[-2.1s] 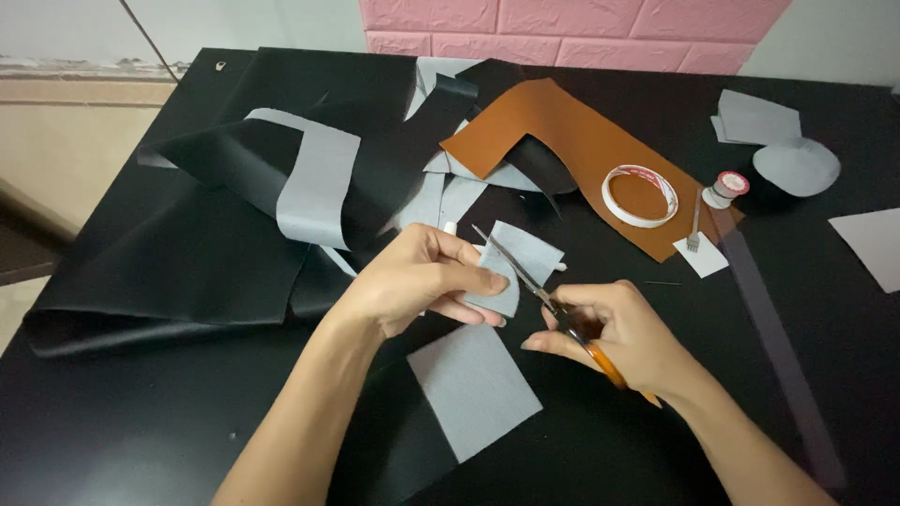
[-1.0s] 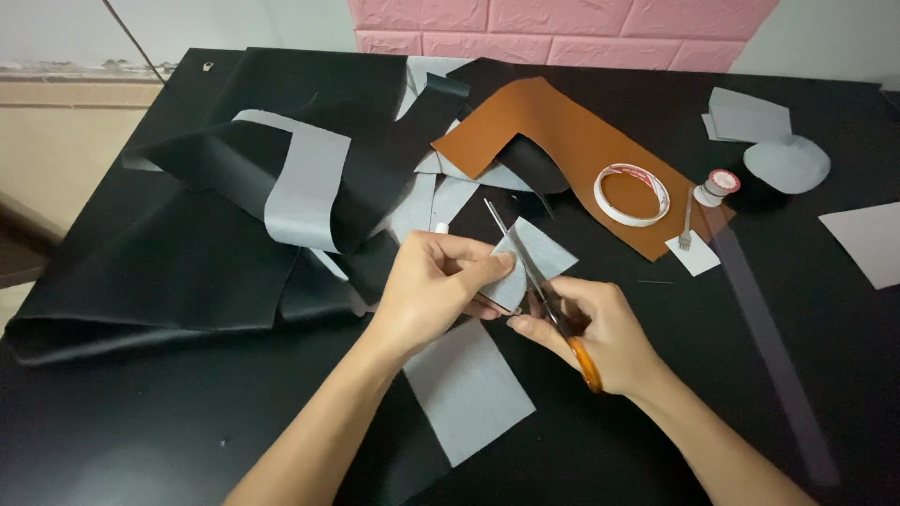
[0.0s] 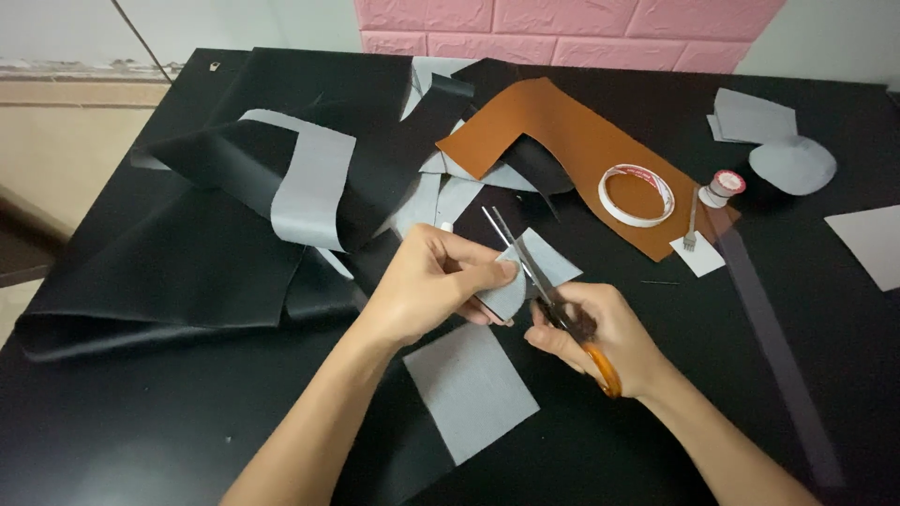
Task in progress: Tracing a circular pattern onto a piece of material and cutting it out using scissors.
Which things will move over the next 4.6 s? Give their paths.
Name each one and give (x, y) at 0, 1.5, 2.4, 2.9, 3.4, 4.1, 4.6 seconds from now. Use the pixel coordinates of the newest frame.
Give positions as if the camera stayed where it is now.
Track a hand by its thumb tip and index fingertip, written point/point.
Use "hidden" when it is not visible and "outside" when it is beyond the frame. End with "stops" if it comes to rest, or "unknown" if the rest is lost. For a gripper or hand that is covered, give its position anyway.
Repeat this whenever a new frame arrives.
orange-handled scissors: (553, 306) (548, 308) (607, 262) (588, 278) (649, 254) (647, 248) (638, 258)
round black and gray leather piece: (503, 290) (490, 295) (533, 274) (537, 286) (548, 316) (530, 252) (559, 278)
left hand: (513, 272)/(520, 264) (510, 280)/(518, 272) (537, 257)/(546, 250) (552, 264)/(528, 235) (529, 319)/(550, 266) (542, 251)/(541, 246) (551, 279)/(530, 202)
right hand: (514, 334)/(544, 352) (519, 336)/(536, 337) (542, 298)/(553, 263) (544, 302)/(558, 273) (583, 285)/(618, 264) (586, 242)/(616, 250) (572, 274)/(590, 258)

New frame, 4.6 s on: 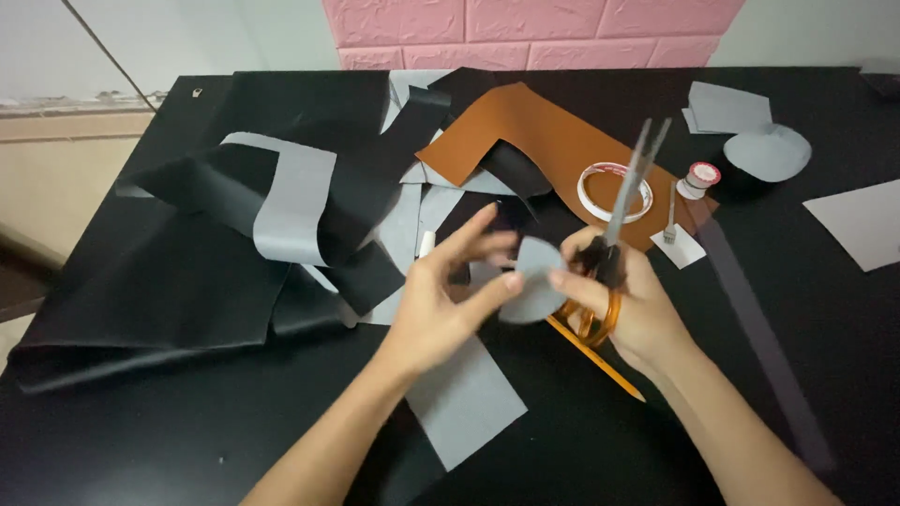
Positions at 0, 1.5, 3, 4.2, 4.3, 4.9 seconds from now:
orange-handled scissors: (609, 256) (526, 301) stops
round black and gray leather piece: (532, 281) (465, 258) stops
left hand: (519, 283)/(498, 209) (480, 252)/(466, 256) (488, 242)/(469, 254) (490, 240)/(479, 253) (492, 237)/(480, 253) (485, 235)/(478, 243)
right hand: (546, 276)/(563, 258) (491, 319)/(490, 298) (495, 323)/(496, 296) (500, 324)/(496, 293) (495, 325)/(493, 293) (500, 322)/(499, 287)

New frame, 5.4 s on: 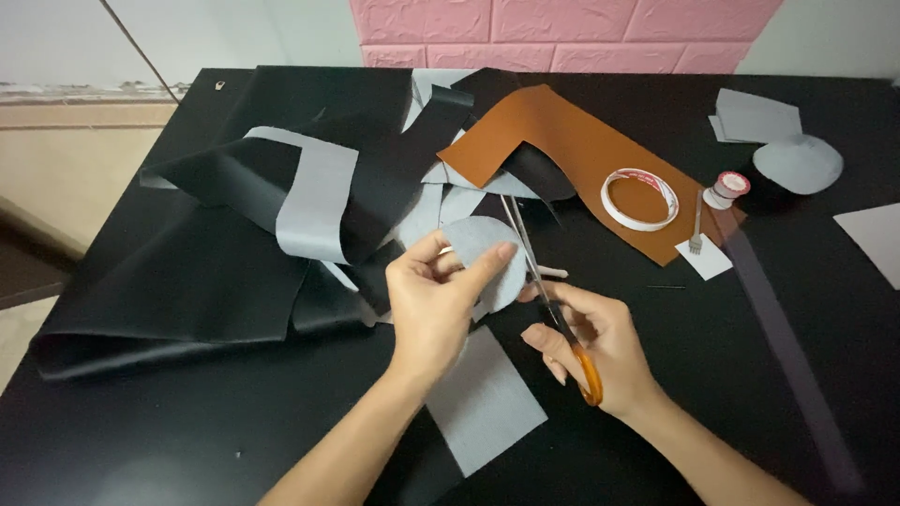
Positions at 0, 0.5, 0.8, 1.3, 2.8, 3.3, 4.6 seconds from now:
orange-handled scissors: (553, 306) (548, 307) (546, 309) (549, 311) (618, 265) (619, 260) (632, 260)
round black and gray leather piece: (487, 261) (488, 264) (489, 265) (480, 258) (510, 248) (534, 250) (443, 229)
left hand: (506, 250)/(485, 255) (514, 246)/(490, 255) (513, 244)/(493, 250) (496, 241)/(450, 281) (492, 255)/(508, 228) (506, 261)/(522, 230) (436, 205)/(461, 216)
right hand: (520, 329)/(514, 300) (508, 320)/(512, 324) (511, 321)/(515, 329) (521, 334)/(516, 317) (615, 302)/(614, 261) (636, 302)/(630, 283) (705, 257)/(722, 251)

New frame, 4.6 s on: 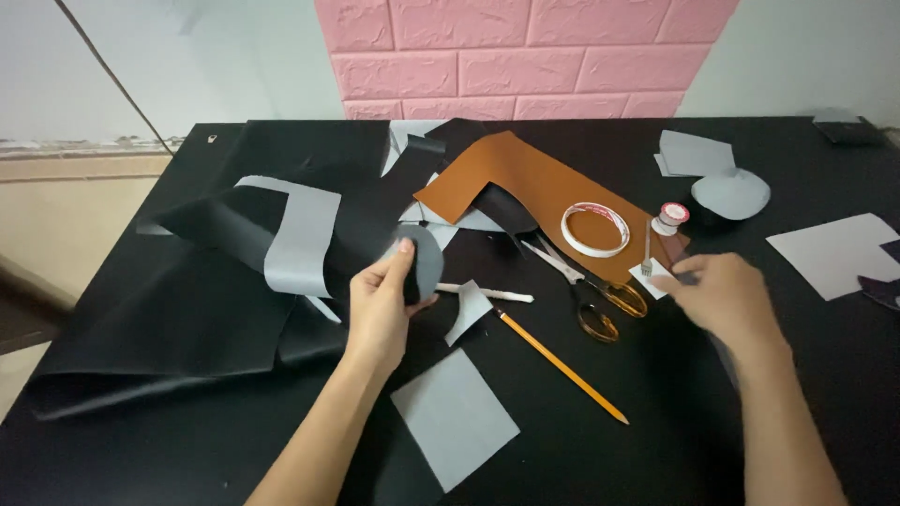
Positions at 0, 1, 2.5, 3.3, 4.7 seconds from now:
round black and gray leather piece: (418, 264) (491, 309) (483, 304) (476, 302) (485, 310)
small white-backed sandpaper piece: (652, 278) (515, 300) (513, 282) (500, 284) (519, 281)
left hand: (410, 243)/(435, 251) (495, 301)/(500, 311) (495, 298)/(501, 298) (486, 289)/(492, 289) (509, 303)/(510, 298)
right hand: (654, 280)/(671, 274) (524, 319)/(510, 286) (524, 306)/(516, 267) (512, 316)/(508, 275) (528, 303)/(519, 255)

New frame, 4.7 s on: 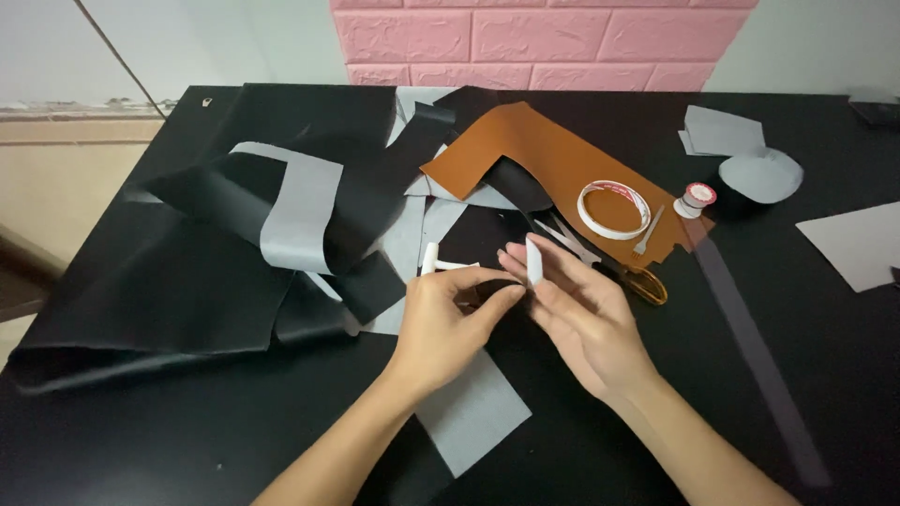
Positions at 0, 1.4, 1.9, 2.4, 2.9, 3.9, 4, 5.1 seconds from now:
round black and gray leather piece: (492, 292) (499, 301) (497, 290) (479, 277) (491, 287) stops
small white-backed sandpaper piece: (533, 261) (514, 274) (504, 268) (497, 291) (509, 269) (530, 263) (540, 257) (532, 278)
left hand: (519, 286)/(520, 280) (494, 278)/(500, 283) (499, 280)/(501, 292) (475, 262)/(467, 281) (487, 276)/(489, 279) (482, 265)/(494, 287) (471, 257)/(487, 287) (501, 271)/(493, 295)
right hand: (539, 286)/(530, 233) (531, 288)/(504, 257) (513, 297)/(501, 257) (499, 313)/(481, 269) (515, 300)/(510, 253) (534, 271)/(542, 238) (547, 261)/(552, 227) (540, 279)/(525, 252)

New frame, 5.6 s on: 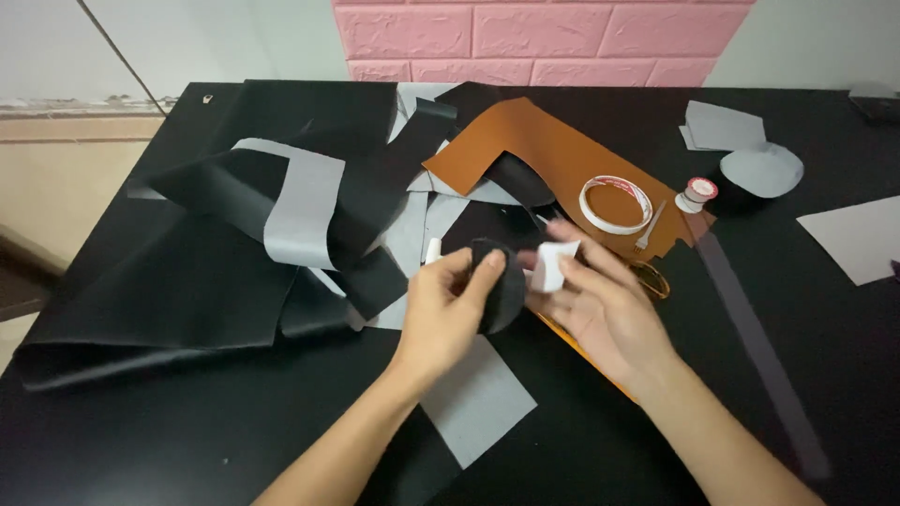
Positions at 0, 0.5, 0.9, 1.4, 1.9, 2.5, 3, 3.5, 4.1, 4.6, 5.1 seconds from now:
round black and gray leather piece: (498, 287) (499, 304) (493, 303) (506, 299) (502, 273) (492, 285) (512, 272) (494, 285) (517, 272) (489, 266) (495, 283)
small white-backed sandpaper piece: (555, 266) (550, 314) (559, 319) (568, 262) (546, 256) (516, 274) (584, 239) (524, 270) (580, 234) (556, 265) (532, 263)
left hand: (505, 252)/(512, 286) (504, 262)/(507, 280) (532, 317)/(535, 299) (518, 294)/(537, 278) (506, 275)/(512, 267) (500, 282)/(514, 273) (505, 276)/(511, 265) (502, 278)/(513, 272) (507, 279)/(509, 268) (480, 253)/(467, 255) (515, 280)/(516, 272)
right hand: (563, 258)/(546, 226) (510, 305)/(516, 330) (532, 326)/(530, 355) (565, 266)/(560, 255) (569, 267)/(544, 254) (537, 291)/(512, 283) (603, 252)/(586, 232) (538, 288)/(516, 271) (591, 252)/(587, 224) (550, 281)/(552, 241) (550, 282)/(536, 253)

